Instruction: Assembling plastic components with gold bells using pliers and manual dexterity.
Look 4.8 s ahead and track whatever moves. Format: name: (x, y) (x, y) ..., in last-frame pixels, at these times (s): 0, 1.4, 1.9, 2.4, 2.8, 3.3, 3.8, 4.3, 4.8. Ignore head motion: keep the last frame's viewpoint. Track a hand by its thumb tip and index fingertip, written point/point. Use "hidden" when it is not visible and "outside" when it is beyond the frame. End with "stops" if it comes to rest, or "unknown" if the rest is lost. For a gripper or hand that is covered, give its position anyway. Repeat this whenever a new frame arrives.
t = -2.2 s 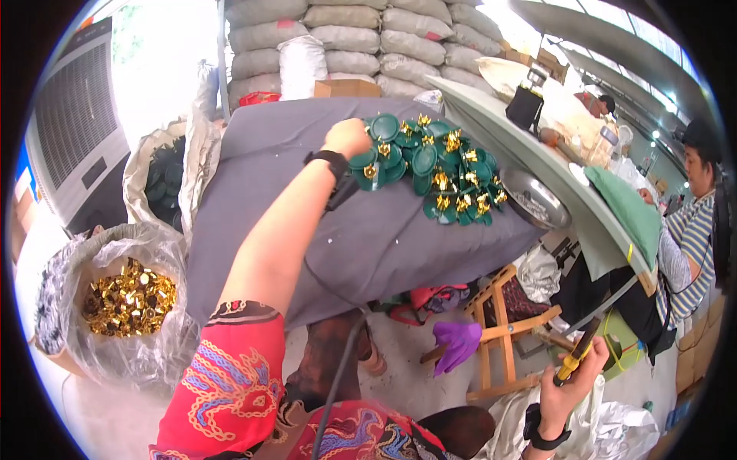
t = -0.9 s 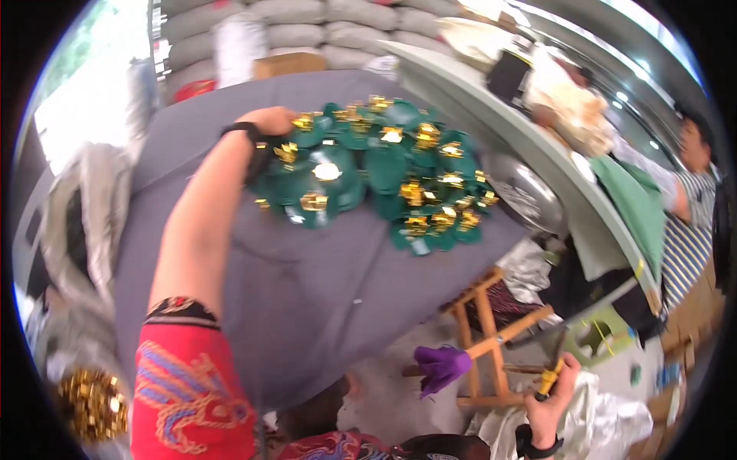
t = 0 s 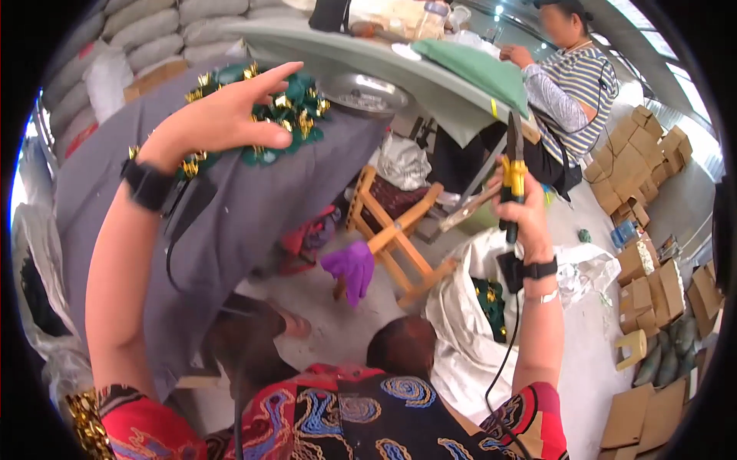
yellow-handled pliers: (514, 175) (563, 204) (516, 196) (508, 222) (500, 224) (479, 234) (487, 233) (456, 218) (366, 228)
metal punch rod: (466, 210) (511, 238) (467, 227) (451, 252) (450, 249) (444, 256) (443, 257) (415, 237) hidden
green disc with gold bell: hidden hidden hidden hidden hidden hidden (127, 161) (362, 253) (358, 257)
left hand: (286, 143)/(296, 64) (319, 230)/outside unknown
right hand: (501, 206)/(498, 164) (545, 249)/(542, 181) (500, 241)/(500, 175) (488, 265)/(490, 200) (481, 260)/(484, 199) (459, 268)/(474, 213) (468, 266)/(476, 212) (436, 249)/(444, 208) (376, 248)/(373, 215)

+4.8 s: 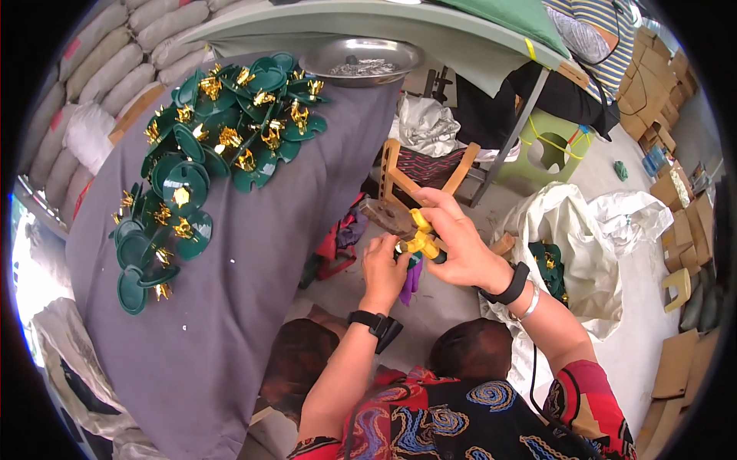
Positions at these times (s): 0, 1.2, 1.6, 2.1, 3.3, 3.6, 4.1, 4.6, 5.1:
yellow-handled pliers: (412, 232) (396, 239) (661, 274) (549, 235) (411, 223) (443, 201) (468, 183) (604, 209) (580, 243)
metal punch rod: hidden hidden (626, 245) (503, 235) (429, 226) (419, 225) (428, 218) (470, 223) (543, 234)
green disc with gold bell: (159, 279) (159, 279) (159, 279) (155, 259) (398, 243) (417, 251) (420, 245) (479, 241) hidden
left hand: (405, 256)/(400, 234) (418, 245)/(417, 236) (555, 240)/(549, 186) (156, 277)/(150, 251) (395, 241)/(389, 236) (420, 243)/(415, 233) (417, 240)/(414, 230) (485, 226)/(480, 208) (333, 223)/(317, 193)
right hand: (428, 254)/(418, 216) (422, 259)/(426, 228) (626, 282)/(664, 240) (531, 264)/(544, 222) (422, 245)/(416, 210) (457, 230)/(448, 176) (465, 225)/(468, 183) (584, 243)/(614, 201) (562, 272)/(578, 232)

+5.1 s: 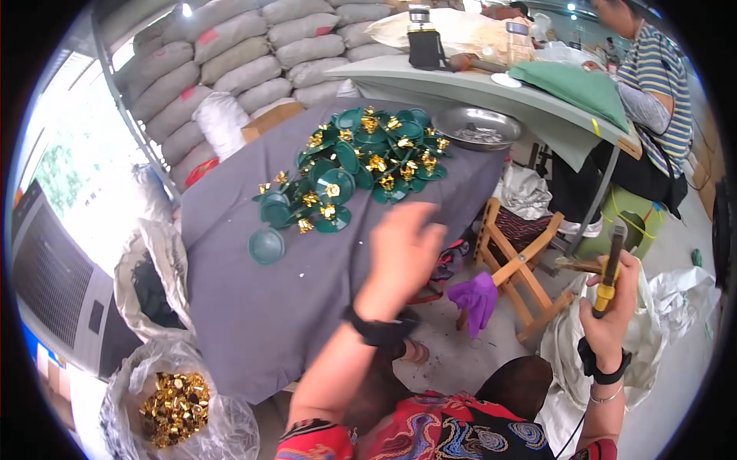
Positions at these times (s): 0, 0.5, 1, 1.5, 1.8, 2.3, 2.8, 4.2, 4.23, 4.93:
yellow-handled pliers: (608, 276) (550, 265) (550, 254) (494, 254) (487, 258) (528, 254) (537, 249) (575, 252) (572, 249) (494, 258)
metal punch rod: (579, 266) (525, 253) (530, 252) (514, 260) (507, 264) (497, 268) hidden (548, 250) (545, 248) (517, 262)
green disc with gold bell: (266, 246) (277, 239) (481, 259) (482, 281) (485, 284) (488, 289) hidden hidden hidden hidden
green disc with gold bell: (332, 217) (332, 217) (332, 217) (332, 217) (332, 217) (332, 217) (332, 217) (448, 235) (459, 245) (488, 286)
left hand: (440, 230)/(435, 208) (270, 236)/(265, 231) (473, 278)/(489, 261) (480, 301)/(493, 284) (491, 290)/(491, 281) (494, 277)/(491, 269) (510, 276)/(508, 270) (424, 232)/(422, 218) (442, 244)/(440, 228) (490, 290)/(490, 269)
right hand: (593, 301)/(606, 266) (543, 285)/(549, 245) (545, 276)/(555, 237) (499, 272)/(500, 243) (500, 282)/(497, 249) (541, 279)/(541, 249) (541, 276)/(560, 236) (561, 281)/(572, 241) (557, 278)/(568, 238) (503, 280)/(500, 246)

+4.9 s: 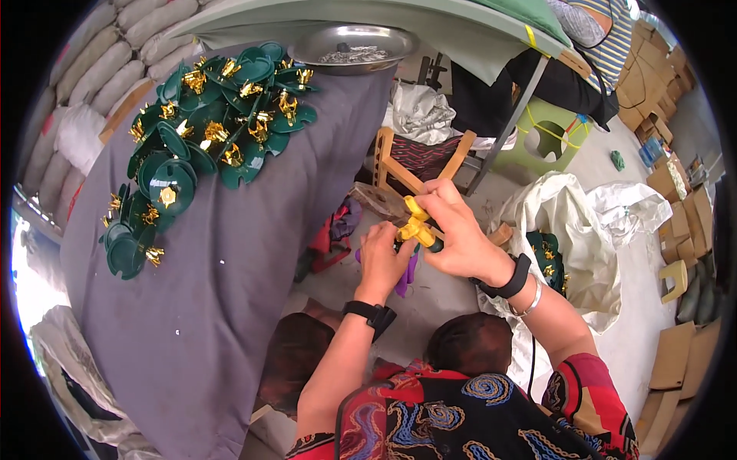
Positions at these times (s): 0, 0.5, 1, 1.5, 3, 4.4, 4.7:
yellow-handled pliers: (408, 221) (457, 210) (425, 221) (622, 252) (409, 220) (638, 185) (654, 238)
metal punch rod: (439, 214) (419, 215) (480, 214) (584, 216) hidden (589, 188) (607, 222)
green disc with gold bell: (144, 252) (144, 252) (144, 252) (144, 252) (397, 240) (461, 226) hidden
left hand: (407, 244)/(399, 219) (410, 232)/(403, 220) (410, 239)/(407, 226) (515, 217)/(506, 167) (384, 236)/(379, 229) (468, 223)/(464, 206) (528, 224)/(516, 168)
right hand: (427, 245)/(414, 203) (487, 226)/(486, 185) (444, 248)/(450, 209) (592, 267)/(622, 229) (430, 241)/(420, 203) (597, 218)/(624, 166) (613, 257)/(647, 211)

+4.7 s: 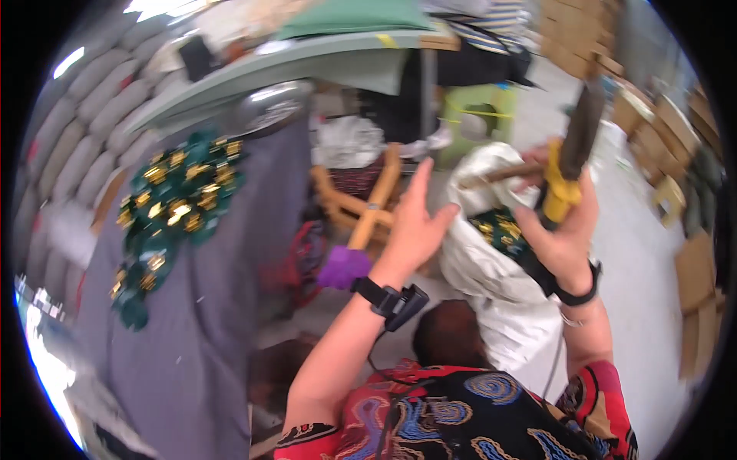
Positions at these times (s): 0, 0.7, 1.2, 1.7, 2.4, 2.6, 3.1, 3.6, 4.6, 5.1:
yellow-handled pliers: (567, 167) (437, 202) (409, 196) (353, 211) (380, 147) (381, 192) (323, 236) (551, 182) (413, 211) (418, 213)
metal punch rod: (502, 175) (391, 225) (378, 213) (342, 235) (366, 229) (365, 224) (409, 208) (486, 180) (384, 222) (387, 228)
green disc with gold bell: (134, 312) (135, 309) (314, 237) (355, 252) (363, 255) (361, 251) hidden hidden hidden hidden
green disc with gold bell: hidden hidden (134, 296) (134, 296) (134, 296) (134, 296) (134, 296) (134, 296) (141, 298) (144, 322)
left hand: (450, 206)/(425, 162) (138, 302)/(136, 303) (320, 256)/(327, 235) (360, 271)/(365, 250) (366, 248)/(358, 239) (363, 245)/(355, 236) (357, 255)/(353, 248) (456, 195)/(445, 172) (141, 299)/(131, 288) (164, 331)/(160, 318)
right hand: (528, 205)/(543, 145) (429, 240)/(415, 194) (407, 236)/(394, 189) (364, 241)/(351, 203) (384, 192)/(364, 140) (399, 206)/(384, 170) (354, 255)/(342, 224) (519, 217)/(544, 150) (415, 245)/(412, 195) (419, 250)/(415, 204)

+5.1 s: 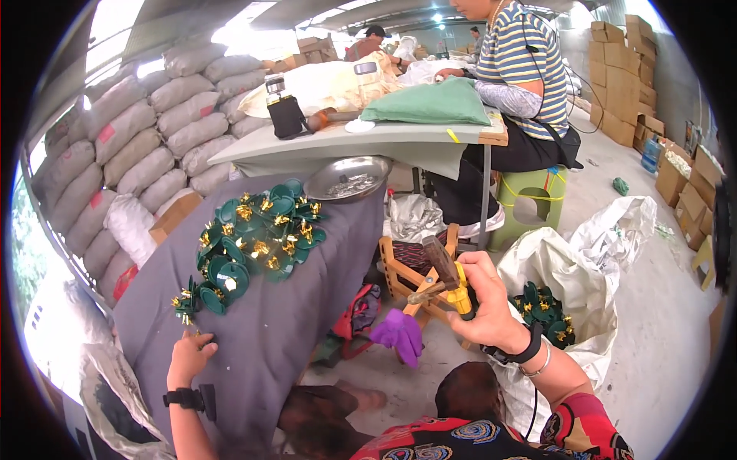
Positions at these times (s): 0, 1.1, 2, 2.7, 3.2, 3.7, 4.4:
yellow-handled pliers: (453, 283) (456, 283) (402, 280) (383, 294) (416, 274) (376, 301) (552, 250)
metal punch rod: (427, 293) (426, 294) (394, 301) (404, 293) (408, 290) (437, 282) (500, 262)
green disc with gold bell: (192, 333) (193, 342) (402, 317) (411, 322) (409, 308) hidden hidden
left hand: (208, 347)/(207, 336) (193, 346)/(190, 344) (401, 322)/(395, 306) (410, 319)/(403, 308) (406, 306)/(400, 297) (400, 323)/(396, 316) (422, 270)/(415, 251)
right hand: (451, 312)/(451, 275) (451, 310)/(451, 271) (414, 301)/(406, 272) (396, 307)/(385, 283) (441, 286)/(429, 263) (396, 319)/(391, 293) (529, 283)/(538, 234)

